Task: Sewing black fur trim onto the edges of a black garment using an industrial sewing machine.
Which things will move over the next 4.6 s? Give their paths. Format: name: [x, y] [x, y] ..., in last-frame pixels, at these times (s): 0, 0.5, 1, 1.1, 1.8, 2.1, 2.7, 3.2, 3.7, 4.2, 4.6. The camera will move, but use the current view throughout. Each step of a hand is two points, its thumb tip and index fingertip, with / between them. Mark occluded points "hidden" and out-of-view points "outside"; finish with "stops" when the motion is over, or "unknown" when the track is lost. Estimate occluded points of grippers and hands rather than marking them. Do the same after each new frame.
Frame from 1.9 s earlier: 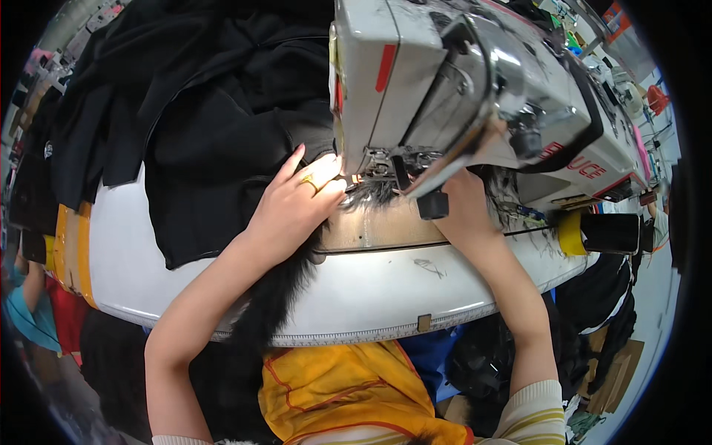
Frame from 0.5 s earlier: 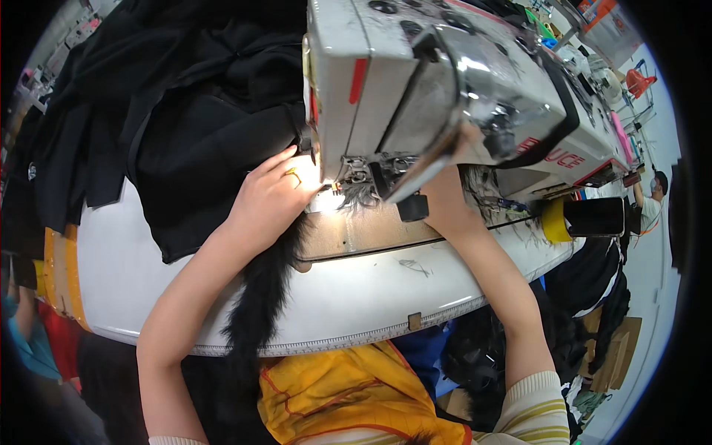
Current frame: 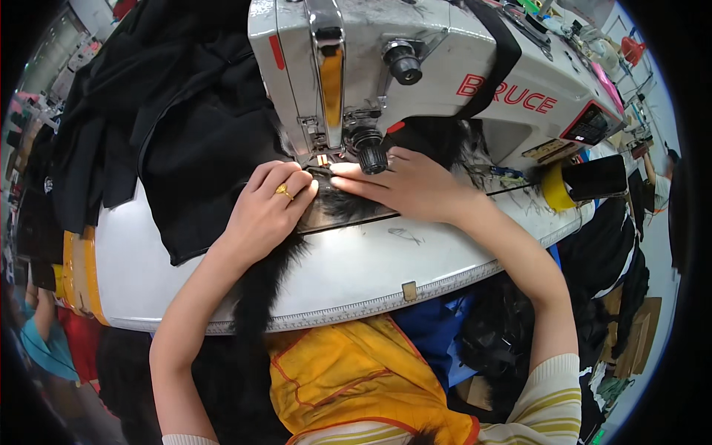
black garment: [200, 150] [210, 140] [219, 126] [219, 125] [210, 139] [214, 152] [217, 131] [211, 146] [202, 140] [196, 114] [201, 121]
black fur trim strip: [263, 278] [261, 274] [266, 271] [264, 271] [256, 287] [264, 293] [268, 259] [293, 271] [287, 310] [266, 266] [267, 275]
left hand: [300, 204]/[312, 190] [299, 192]/[298, 183] [295, 187]/[302, 183] [297, 185]/[301, 182] [304, 194]/[307, 185] [300, 213]/[306, 198] [272, 210]/[282, 170] [268, 236]/[296, 219] [313, 228]/[327, 190] [302, 185]/[306, 158] [303, 198]/[320, 171]
right hand: [386, 191]/[341, 177] [383, 169]/[380, 162] [415, 163]/[419, 167] [410, 161]/[416, 168] [378, 178]/[375, 171] [378, 195]/[344, 178] [391, 175]/[390, 174] [380, 211]/[346, 200] [370, 207]/[335, 194] [366, 173]/[365, 158] [364, 178]/[362, 163]

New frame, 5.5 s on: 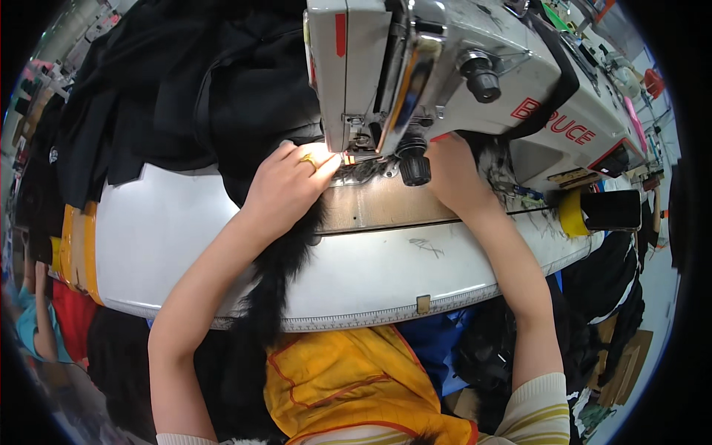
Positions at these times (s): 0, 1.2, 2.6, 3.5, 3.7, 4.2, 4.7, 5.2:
black garment: [228, 95] [218, 93] [228, 97] [217, 98] [222, 92] [228, 99] [213, 93] [213, 89]
black fur trim strip: [278, 267] [271, 264] [274, 262] [270, 271] [274, 265] [275, 261] [259, 265] [274, 254]
left hand: [323, 178]/[335, 162] [325, 168]/[329, 159] [320, 162]/[325, 158] [328, 181]/[327, 173] [331, 171]/[329, 164] [326, 162]/[318, 157] [318, 175]/[318, 169] [322, 171]/[325, 165]
right hand: [419, 159]/[412, 153] [397, 174]/[395, 168] [428, 154]/[413, 140] [414, 181]/[386, 161] [426, 174]/[399, 155] [431, 165]/[403, 146] [423, 177]/[392, 158] [448, 159]/[418, 142]

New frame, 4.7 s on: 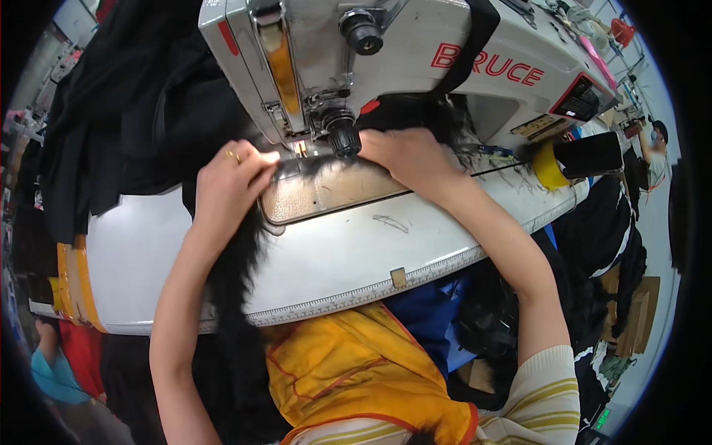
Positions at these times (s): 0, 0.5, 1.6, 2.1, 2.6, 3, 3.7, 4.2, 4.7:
black garment: [167, 111] [168, 108] [174, 112] [188, 109] [183, 111] [183, 125] [185, 110] [182, 111] [180, 113]
black fur trim strip: [235, 265] [247, 252] [256, 263] [264, 262] [267, 258] [254, 287] [261, 260] stops
left hand: [276, 169]/[274, 163] [281, 164]/[281, 159] [287, 171]/[285, 165] [294, 161]/[288, 157] [297, 149]/[283, 141] [280, 194]/[275, 189] [289, 165]/[282, 158] [289, 166]/[291, 154] [288, 167]/[287, 158]
right hand: [382, 153]/[347, 140] [406, 132]/[371, 120] [433, 133]/[399, 120] [436, 121]/[404, 107] [394, 140]/[379, 121] [368, 167]/[338, 157] [386, 127]/[372, 116] [372, 142]/[369, 129] [394, 132]/[370, 119]

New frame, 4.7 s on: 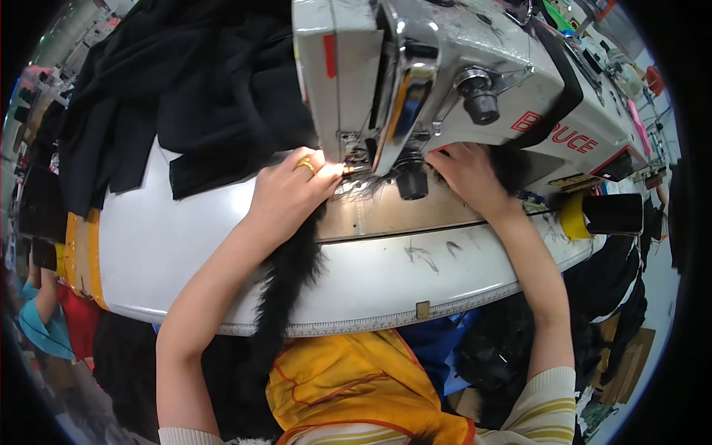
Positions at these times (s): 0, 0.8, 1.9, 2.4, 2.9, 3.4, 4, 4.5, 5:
black garment: [222, 106] [227, 97] [221, 102] [218, 103] [206, 102] [215, 112] [220, 110] [220, 106] [231, 109]
black fur trim strip: [289, 273] [291, 259] [290, 256] [308, 260] [348, 284] [381, 271] [386, 260] [388, 251] [395, 257]
left hand: [330, 182]/[331, 173] [329, 174]/[315, 170] [334, 177]/[337, 172] [347, 168]/[342, 162] [322, 207]/[328, 196] [329, 227]/[327, 221] [332, 208]/[343, 199] [322, 181]/[334, 177] [323, 190]/[336, 185]
right hand: [439, 163]/[418, 146] [433, 157]/[423, 145] [421, 160]/[412, 150] [423, 181]/[407, 168] [327, 221]/[321, 226] [376, 207]/[361, 194] [391, 202]/[382, 198] [399, 195]/[401, 196] [398, 197]/[406, 197]

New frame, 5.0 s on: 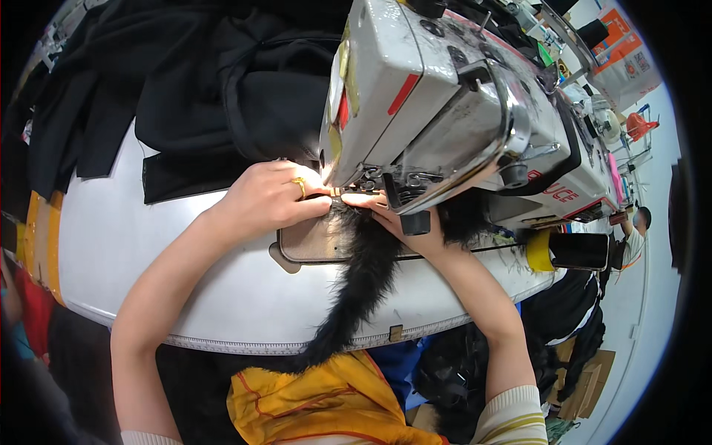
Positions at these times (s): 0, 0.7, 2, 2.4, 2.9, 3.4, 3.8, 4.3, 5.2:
black garment: [217, 106] [162, 67] [209, 117] [201, 122] [224, 122] [224, 122] [222, 115] [190, 84] [155, 186]
black fur trim strip: [365, 278] [315, 300] [258, 291] [260, 299] [281, 337] [329, 366] [376, 345] [376, 345] [326, 324]
small thread snips: hidden hidden [317, 302] [324, 315] hidden hidden hidden hidden hidden
left hand: [305, 207]/[320, 204] [298, 257]/[290, 246] [271, 279]/[267, 260] [274, 297]/[265, 279] [299, 317]/[307, 303] [359, 353]/[365, 344] [303, 284]/[325, 271] [79, 133]/[85, 124] [71, 200]/[80, 192]
right hand: [372, 219]/[379, 219] [337, 277]/[327, 239] [312, 268]/[307, 294] [306, 279]/[315, 303] [335, 316]/[343, 323] [422, 336]/[431, 310] [391, 268]/[360, 242] [408, 152]/[406, 145] [405, 263]/[390, 251]

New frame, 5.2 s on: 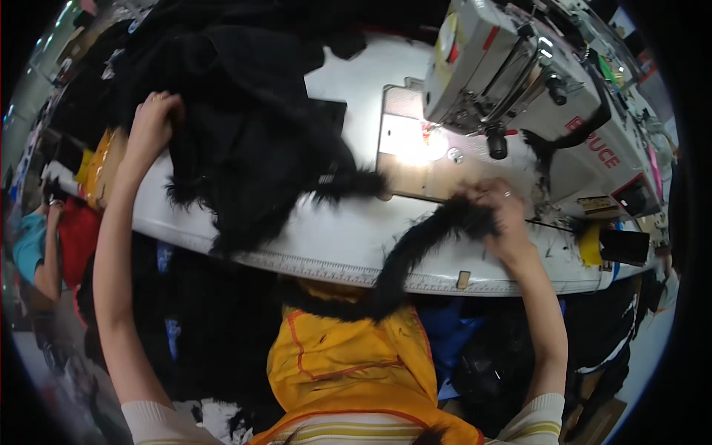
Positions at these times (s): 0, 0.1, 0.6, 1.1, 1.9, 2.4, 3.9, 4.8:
black garment: [245, 133] [247, 152] [335, 183] [218, 157] [215, 173] [219, 145] [233, 142] [291, 180]
black fur trim strip: [400, 261] [393, 268] [455, 288] [358, 107] [360, 109] [397, 330] [343, 319] [418, 299]
left hand: [166, 119]/[178, 114] [191, 117]/[205, 100] [379, 246]/[368, 100] [171, 164]/[175, 140] [101, 99]/[126, 69] [193, 157]/[201, 151] [182, 281]/[179, 272] [389, 113]/[355, 88]
right hand: [476, 218]/[466, 201] [421, 225]/[386, 212] [377, 233]/[356, 213] [291, 115]/[286, 110] [294, 118]/[297, 118] [477, 347]/[442, 335] [399, 265]/[384, 254] [433, 238]/[404, 213]

